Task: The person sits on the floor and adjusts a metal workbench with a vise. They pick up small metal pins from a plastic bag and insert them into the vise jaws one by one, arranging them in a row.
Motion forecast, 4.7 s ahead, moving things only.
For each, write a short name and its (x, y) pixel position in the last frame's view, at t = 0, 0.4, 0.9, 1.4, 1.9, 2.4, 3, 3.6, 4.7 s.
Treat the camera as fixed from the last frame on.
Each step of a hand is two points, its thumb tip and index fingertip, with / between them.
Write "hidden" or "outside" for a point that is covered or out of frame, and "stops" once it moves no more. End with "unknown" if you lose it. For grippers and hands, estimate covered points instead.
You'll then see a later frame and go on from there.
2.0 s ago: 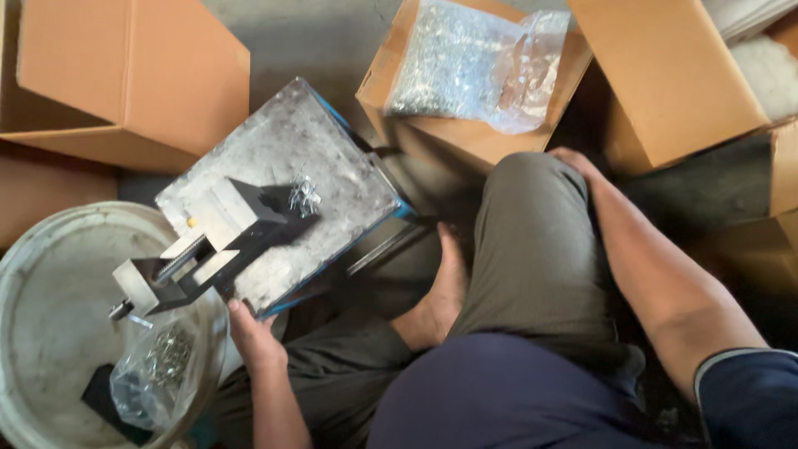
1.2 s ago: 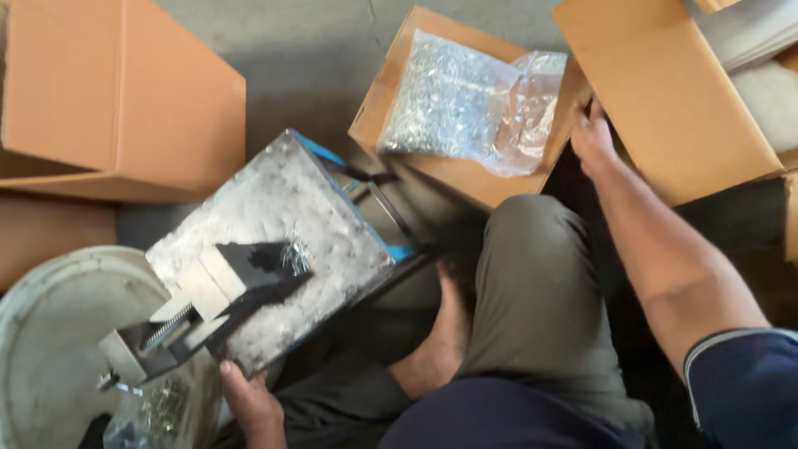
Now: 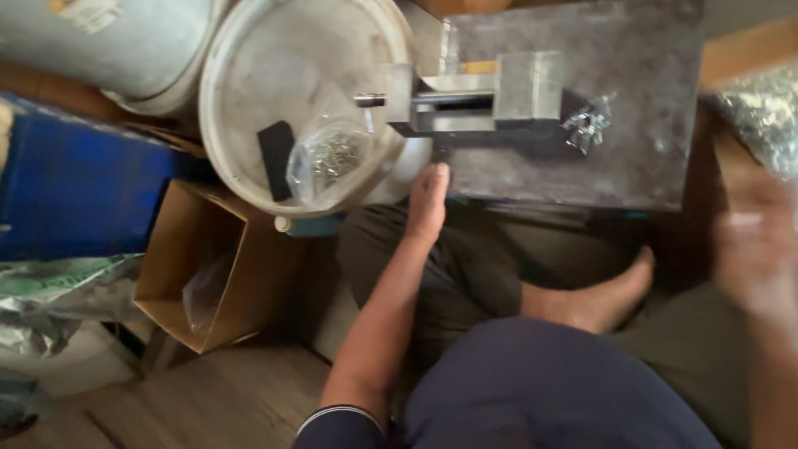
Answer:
small metal workbench: (567, 110) (538, 111) (524, 99) (500, 89) stops
steel vise: (476, 97) (445, 97) (433, 84) (406, 51) (406, 51) (426, 92) (411, 66) (390, 57) (390, 57)
small metal pin: hidden hidden hidden hidden hidden hidden (546, 110) (563, 112) (502, 139)
left hand: (439, 170)/(439, 186) (421, 170)/(429, 179) (423, 177)/(426, 188) (401, 185)/(384, 168) (344, 103)/(315, 88) (329, 106)/(342, 104) (330, 117)/(326, 109) (326, 141)/(309, 132) (491, 142)/(501, 162)

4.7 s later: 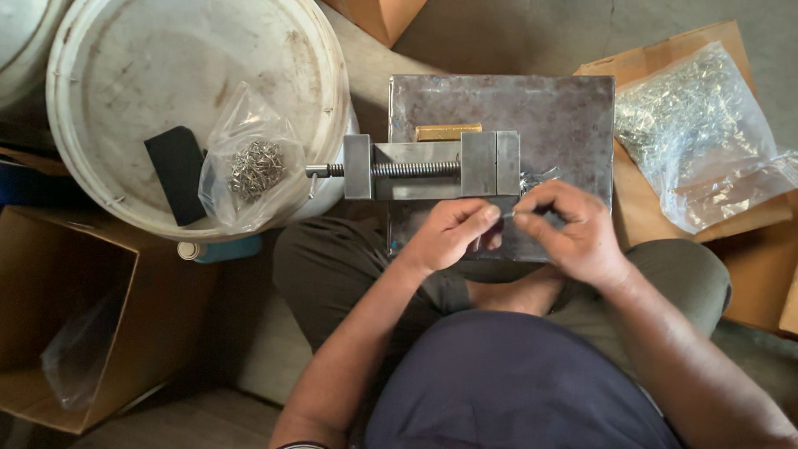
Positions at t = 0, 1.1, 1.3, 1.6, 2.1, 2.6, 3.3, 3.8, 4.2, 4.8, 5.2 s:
small metal pin: hidden hidden hidden hidden (553, 186) (565, 204) (521, 228) (520, 227) (523, 160) (507, 161) (507, 156)
left hand: (493, 215)/(500, 231) (490, 220)/(494, 220) (492, 220)/(494, 222) (492, 220)/(492, 223) (492, 221)/(493, 222) (513, 232)/(511, 222) (517, 235)/(512, 228) (517, 235)/(501, 241) (513, 234)/(510, 217) stops
right hand: (523, 213)/(526, 204) (559, 164)/(561, 158) (560, 202)/(562, 195) (577, 184)/(578, 177) (563, 194)/(566, 186) (576, 211)/(582, 207) (541, 223)/(534, 230) (530, 234)/(524, 230) (539, 164)/(543, 156) (518, 161)/(520, 155) (517, 156)/(522, 149)

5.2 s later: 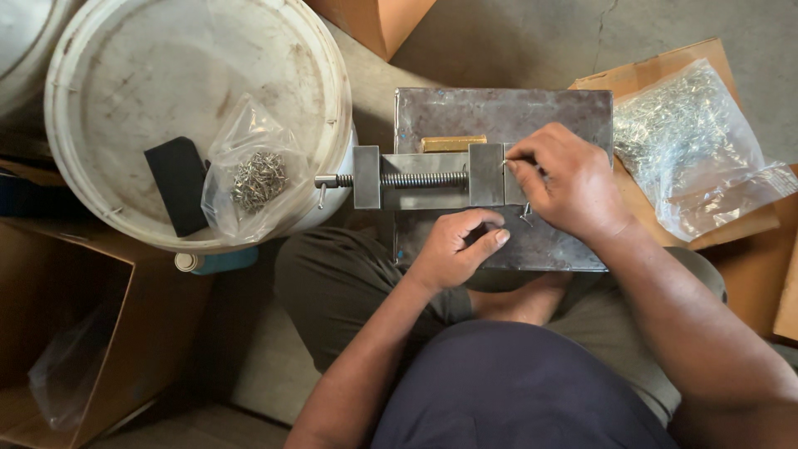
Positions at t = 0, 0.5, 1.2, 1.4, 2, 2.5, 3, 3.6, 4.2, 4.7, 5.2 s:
small metal pin: hidden hidden (548, 183) (548, 188) (510, 235) (513, 160) (507, 158) (501, 153) stops
small metal pin: hidden hidden hidden hidden hidden hidden hidden (526, 211) (527, 207) (515, 224) (511, 228)
left hand: (504, 236)/(500, 223) (497, 230)/(495, 217) (500, 232)/(497, 225) (504, 232)/(501, 220) (507, 237)/(502, 240) (505, 238)/(501, 226) (506, 237)/(502, 225) (502, 229)/(498, 224) (515, 238)/(507, 221) (519, 243)/(516, 230) (513, 238)/(503, 239)
right hand: (513, 164)/(518, 157) (551, 147)/(552, 139) (558, 185)/(560, 181) (560, 190)/(562, 187) (519, 243)/(517, 235) (529, 160)/(532, 152) (519, 160)/(519, 148) (537, 217)/(537, 207) (533, 213)/(535, 206) (525, 222)/(525, 217) (527, 228)/(523, 221)

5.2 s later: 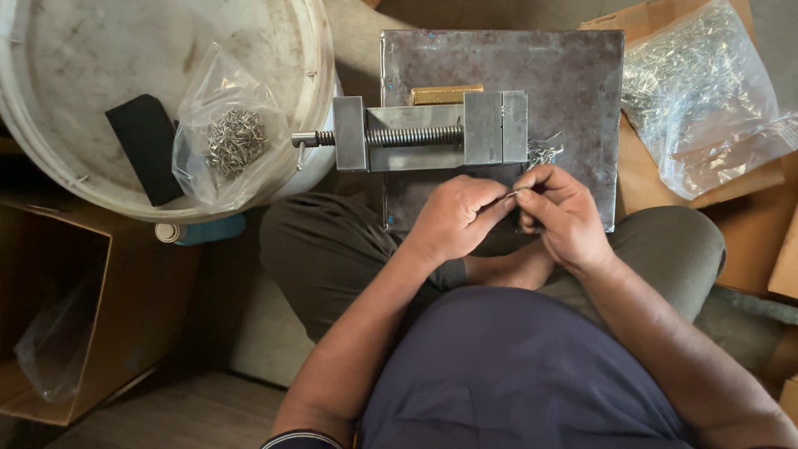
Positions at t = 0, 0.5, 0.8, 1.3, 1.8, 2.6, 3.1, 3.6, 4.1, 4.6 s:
small metal pin: (511, 193) (533, 145) (514, 121) (507, 111) (507, 111) hidden hidden hidden hidden hidden
small metal pin: hidden hidden hidden hidden hidden hidden (543, 158) (554, 157) (534, 189) (511, 198)
left hand: (514, 204)/(503, 206) (515, 213)/(507, 191) (511, 207)/(505, 187) (508, 205)/(502, 188) (504, 201)/(499, 188) (504, 200)/(499, 188) (506, 200)/(502, 187) (507, 203)/(503, 187) (511, 205)/(504, 187) (509, 211)/(505, 208)
right hand: (528, 194)/(524, 186) (544, 149)/(551, 141) (524, 123)/(528, 115) (536, 123)/(534, 113) (572, 159)/(573, 146) (575, 153)/(574, 143) (550, 161)/(556, 153) (566, 163)/(561, 156) (549, 185)/(551, 176) (518, 210)/(514, 183)

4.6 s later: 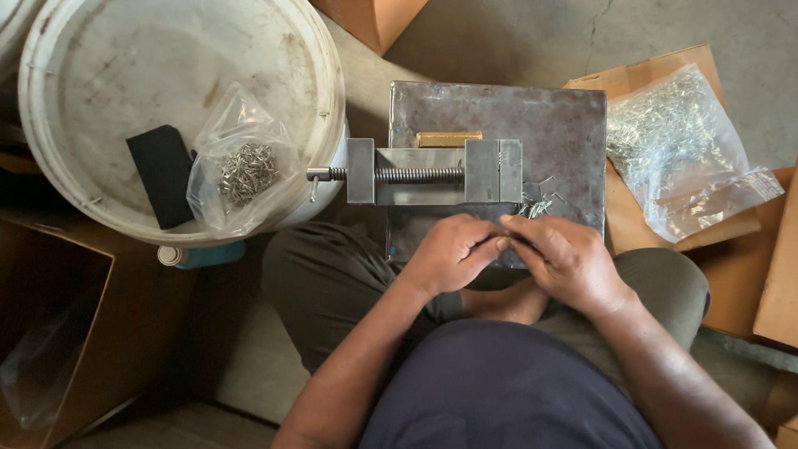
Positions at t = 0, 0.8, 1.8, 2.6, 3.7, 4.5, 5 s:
small metal pin: (507, 233) (508, 169) (512, 164) (500, 154) hidden hidden hidden
small metal pin: hidden hidden hidden hidden (559, 194) (508, 238) (509, 167)
right hand: (514, 245)/(511, 220) (522, 173)/(523, 165) (522, 168)/(524, 159) (571, 200)/(570, 190) (564, 198)/(565, 193) (519, 242)/(515, 233) (522, 171)/(528, 164)

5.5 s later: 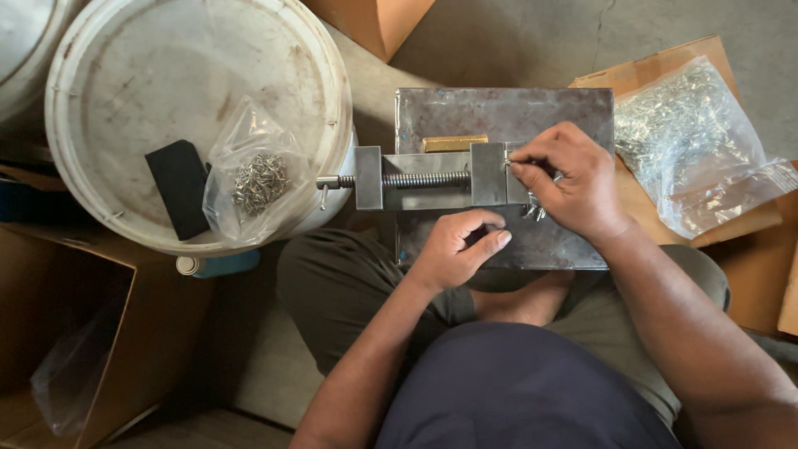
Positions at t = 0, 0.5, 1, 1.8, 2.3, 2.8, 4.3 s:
small metal pin: hidden hidden (551, 176) (510, 229) (511, 163) (507, 154) (507, 154)
right hand: (521, 167)/(522, 157) (583, 167)/(582, 158) (562, 174)/(566, 173) (521, 234)/(522, 226) (522, 165)/(526, 157) (556, 154)/(555, 145) (523, 235)/(514, 233)

